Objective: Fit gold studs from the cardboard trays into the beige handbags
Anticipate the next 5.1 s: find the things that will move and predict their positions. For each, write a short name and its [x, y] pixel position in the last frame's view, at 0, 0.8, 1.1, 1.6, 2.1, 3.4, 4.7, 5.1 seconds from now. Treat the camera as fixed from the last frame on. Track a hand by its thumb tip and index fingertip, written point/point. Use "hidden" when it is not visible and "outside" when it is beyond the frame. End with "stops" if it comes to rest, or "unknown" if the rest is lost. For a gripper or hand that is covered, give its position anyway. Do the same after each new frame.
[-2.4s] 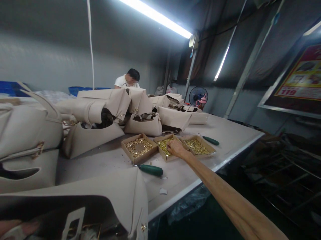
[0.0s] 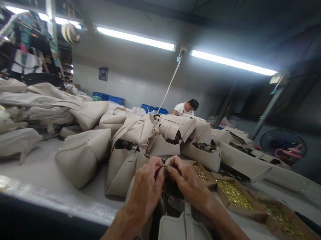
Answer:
beige handbag with flap: [176, 212] [173, 218] [168, 224] [174, 232] [178, 213] [182, 210] [174, 210] [179, 216]
left hand: [162, 167]/[164, 169] [147, 203]/[151, 180] [130, 218]/[136, 194] [146, 222]/[145, 204] [143, 207]/[143, 189] [149, 188]/[150, 178] [143, 197]/[146, 198] [147, 199]/[150, 196]
right hand: [167, 166]/[167, 171] [168, 170]/[168, 171] [169, 170]/[170, 173] [174, 167]/[173, 169] [175, 164]/[175, 166] [165, 208]/[165, 211] [149, 207]/[146, 206] [155, 212]/[151, 210]

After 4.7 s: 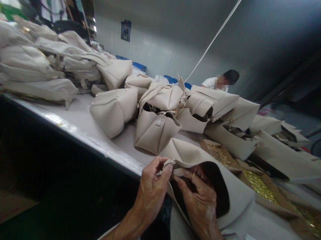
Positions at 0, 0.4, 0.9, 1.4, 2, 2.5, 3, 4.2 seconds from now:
beige handbag with flap: [208, 187] [213, 194] [224, 201] [226, 207] [234, 217] [239, 195] [227, 151] [202, 212]
left hand: [173, 164]/[174, 166] [177, 167]/[178, 165] [180, 169]/[178, 165] [179, 169]/[176, 163] [189, 165]/[187, 153] [276, 131]/[266, 114] outside [228, 197]/[209, 195]
right hand: [178, 174]/[174, 173] [183, 180]/[179, 177] [183, 178]/[181, 179] [181, 173]/[186, 173] [204, 174]/[207, 175] outside unknown

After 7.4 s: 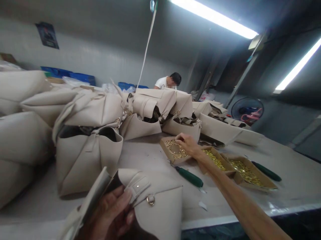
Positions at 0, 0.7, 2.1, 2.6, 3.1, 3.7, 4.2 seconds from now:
beige handbag with flap: [138, 207] outside [160, 217] [166, 217] [154, 218] outside outside
small gold stud cap: [175, 140] [146, 188] hidden hidden hidden hidden hidden
left hand: [134, 191]/[133, 199] [142, 194]/[148, 199] unknown
right hand: [176, 142]/[176, 142] [150, 189]/[149, 193] [138, 196]/[152, 189] [144, 198]/[152, 191] [135, 186]/[148, 183] [144, 185]/[146, 185] [143, 177]/[150, 185]

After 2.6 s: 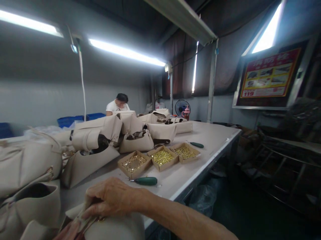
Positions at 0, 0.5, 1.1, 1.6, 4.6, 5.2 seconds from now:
beige handbag with flap: [105, 223] [98, 230] outside outside [132, 134] [115, 107]
right hand: [77, 222]/[89, 212] [69, 220]/[87, 208] [75, 212]/[80, 211] [82, 207]/[89, 209] [119, 153]/[119, 144] [81, 149]/[85, 150]

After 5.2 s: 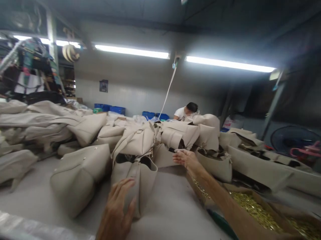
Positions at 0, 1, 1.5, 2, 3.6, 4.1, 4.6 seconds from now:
beige handbag with strap: [135, 141] [135, 141] [143, 139] [154, 136] hidden hidden hidden
open beige handbag: [135, 181] [129, 178] [128, 180] [119, 172] [121, 172] stops
beige fabric inner pouch: [15, 168] [15, 168] [15, 168] [15, 168] [15, 168] outside hidden
left hand: [132, 195]/[134, 184] [136, 168]/[140, 160] [154, 193]/[156, 191] [126, 187]/[134, 185] [27, 172]/[23, 170] [30, 137]/[33, 138] outside/[7, 77]
right hand: [175, 151]/[175, 153] [152, 134]/[152, 132] unknown

